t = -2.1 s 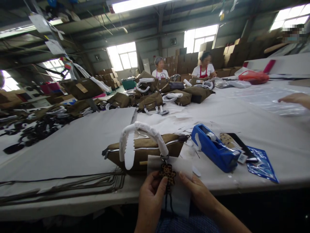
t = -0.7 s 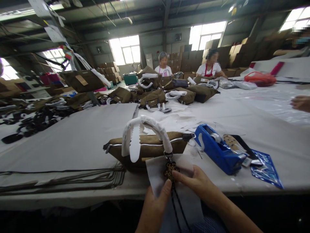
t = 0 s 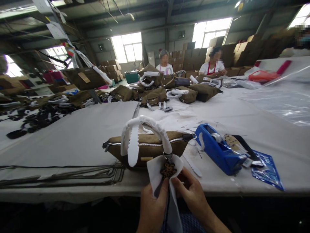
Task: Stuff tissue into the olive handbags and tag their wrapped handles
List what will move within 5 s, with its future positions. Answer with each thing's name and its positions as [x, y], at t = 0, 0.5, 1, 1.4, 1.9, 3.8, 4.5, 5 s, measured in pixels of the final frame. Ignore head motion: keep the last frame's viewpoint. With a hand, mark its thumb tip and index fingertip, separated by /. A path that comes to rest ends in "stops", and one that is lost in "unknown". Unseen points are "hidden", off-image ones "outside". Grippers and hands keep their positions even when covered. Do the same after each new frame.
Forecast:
white tissue paper sheet: [167, 184] [165, 185] [164, 169] [166, 166] [163, 181] [162, 175] [163, 184] [161, 183]
left hand: [169, 178]/[170, 180] [166, 180]/[170, 177] [159, 177]/[154, 158] [166, 180]/[159, 159] [166, 174]/[164, 168] [165, 173]/[161, 169] [167, 174]/[164, 167] [167, 174]/[166, 167]
right hand: [173, 177]/[170, 169] [176, 168]/[171, 167] [165, 167]/[171, 179] [167, 171]/[172, 182] [166, 166]/[168, 175] [245, 157]/[244, 162] [201, 183]/[194, 169] [165, 164]/[175, 137]

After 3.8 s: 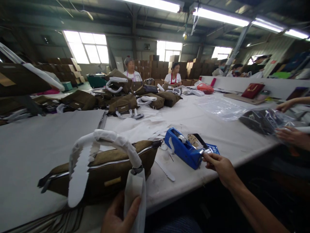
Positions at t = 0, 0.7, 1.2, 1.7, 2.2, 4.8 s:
white tissue paper sheet: [136, 197] [136, 209] [134, 209] [136, 207] [138, 208] hidden
left hand: [138, 194]/[134, 189] [141, 194]/[138, 185] stops
right hand: [203, 153]/[203, 156] [173, 193]/[167, 178] [137, 183]/[147, 148] [139, 188]/[139, 185] [146, 215]/[142, 202] [203, 154]/[202, 156]

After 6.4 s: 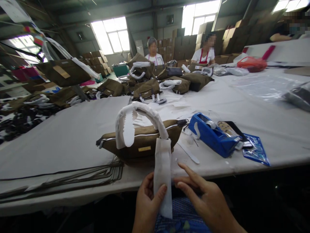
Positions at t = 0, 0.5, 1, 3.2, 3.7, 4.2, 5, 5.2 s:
white tissue paper sheet: [163, 176] [164, 177] [169, 180] [177, 149] stops
brown barcode hang tag: hidden hidden hidden [230, 131] [232, 131] [238, 149] [186, 190] [178, 174]
left hand: [165, 183]/[159, 174] [166, 185]/[158, 174] [171, 190]/[167, 177] unknown
right hand: [180, 182]/[178, 162] [175, 182]/[172, 178] [168, 179]/[166, 174] [225, 133]/[226, 134] [230, 130]/[228, 130] [229, 135]/[221, 133] [164, 161]/[164, 165] [160, 137]/[159, 140]

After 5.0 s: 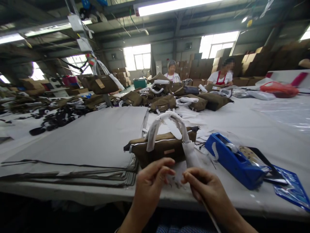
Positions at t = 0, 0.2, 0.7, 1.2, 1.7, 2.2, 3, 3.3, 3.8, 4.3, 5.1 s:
brown barcode hang tag: [207, 210] [198, 191] [177, 173] [173, 168] [163, 164] [167, 163] [162, 164] [162, 161] [162, 166] [160, 170] [160, 170]
left hand: [165, 165]/[169, 162] [143, 146]/[147, 142] [149, 146]/[161, 140] [134, 148]/[135, 147] [148, 155]/[147, 157] [163, 154]/[168, 150] [158, 156]/[162, 156] [158, 156]/[162, 156] [157, 154]/[161, 157] [137, 161]/[132, 152] [135, 137]/[143, 139]
right hand: [184, 174]/[182, 179] [181, 150]/[178, 152] [159, 149]/[153, 150] [168, 151]/[168, 148] [168, 155]/[165, 154] [168, 149]/[168, 152] [164, 152]/[164, 149] [165, 153]/[164, 149] [165, 154]/[158, 149] [192, 131]/[194, 117] [196, 159]/[202, 147]

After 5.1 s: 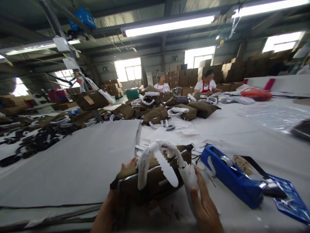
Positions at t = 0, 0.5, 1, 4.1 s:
olive handbag with wrapped handles: [156, 176] [162, 181] [161, 188] [246, 110]
white tissue paper sheet: [190, 184] [175, 150] [165, 148] hidden
right hand: [193, 183]/[197, 166] [179, 156]/[175, 148] [167, 154]/[169, 144] [153, 76]/[155, 78]

